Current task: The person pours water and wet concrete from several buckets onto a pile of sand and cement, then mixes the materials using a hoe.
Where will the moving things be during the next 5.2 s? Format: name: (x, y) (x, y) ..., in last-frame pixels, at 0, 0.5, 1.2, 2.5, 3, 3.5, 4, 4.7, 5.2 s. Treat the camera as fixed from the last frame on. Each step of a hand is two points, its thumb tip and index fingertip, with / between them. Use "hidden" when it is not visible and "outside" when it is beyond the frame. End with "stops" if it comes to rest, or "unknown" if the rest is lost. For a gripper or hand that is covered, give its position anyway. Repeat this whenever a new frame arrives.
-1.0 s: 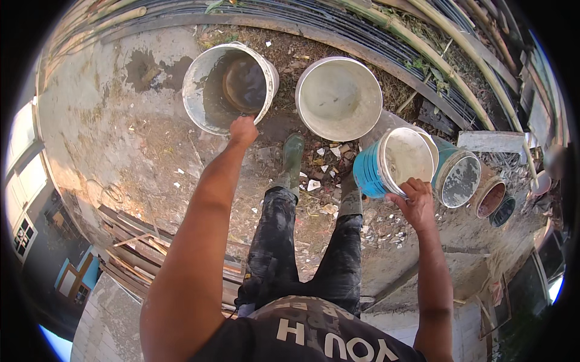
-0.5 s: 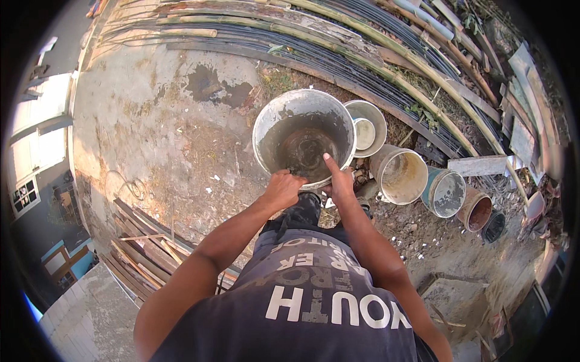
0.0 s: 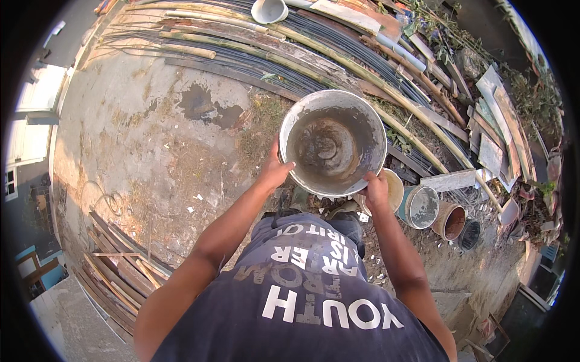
large white bucket with red label: (332, 143) (364, 130) (389, 230) (401, 338) (397, 342) (392, 337) (372, 321) (304, 329) (284, 329)
left hand: (291, 162)/(275, 137) (312, 146)/(310, 113) (354, 217)/(374, 187) (402, 328)/(421, 322) (401, 332)/(419, 327) (401, 327)/(418, 321) (391, 310)/(397, 308) (343, 311)/(338, 306) (309, 324)/(309, 322)
right hand: (362, 177)/(363, 167) (381, 180)/(388, 167) unknown

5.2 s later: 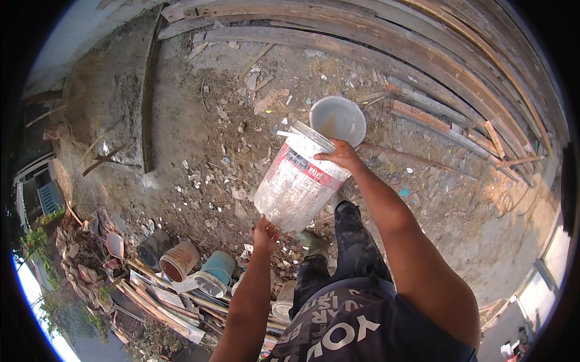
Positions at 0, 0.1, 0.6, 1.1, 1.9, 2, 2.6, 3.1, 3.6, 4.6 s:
large white bucket with red label: (297, 179) (301, 173) (326, 155) (273, 196) (251, 250) (252, 251) (287, 268) (328, 278) (337, 290) (320, 319)
left hand: (261, 214)/(264, 227) (264, 208)/(268, 219) (310, 183)/(312, 178) (239, 259)/(247, 251) (265, 274)/(270, 266) (267, 274)/(271, 265) (307, 280)/(307, 273) (334, 279)/(336, 271) (347, 287)/(347, 280) (333, 317)/(336, 312)
right hand: (315, 161)/(323, 141) (321, 151)/(331, 132) (366, 123)/(377, 119) (312, 168)/(320, 140) (284, 248)/(273, 237) (299, 212)/(291, 200) (345, 60)/(348, 54) (246, 200)/(245, 192) (232, 222)/(230, 220) (238, 305)/(236, 301)

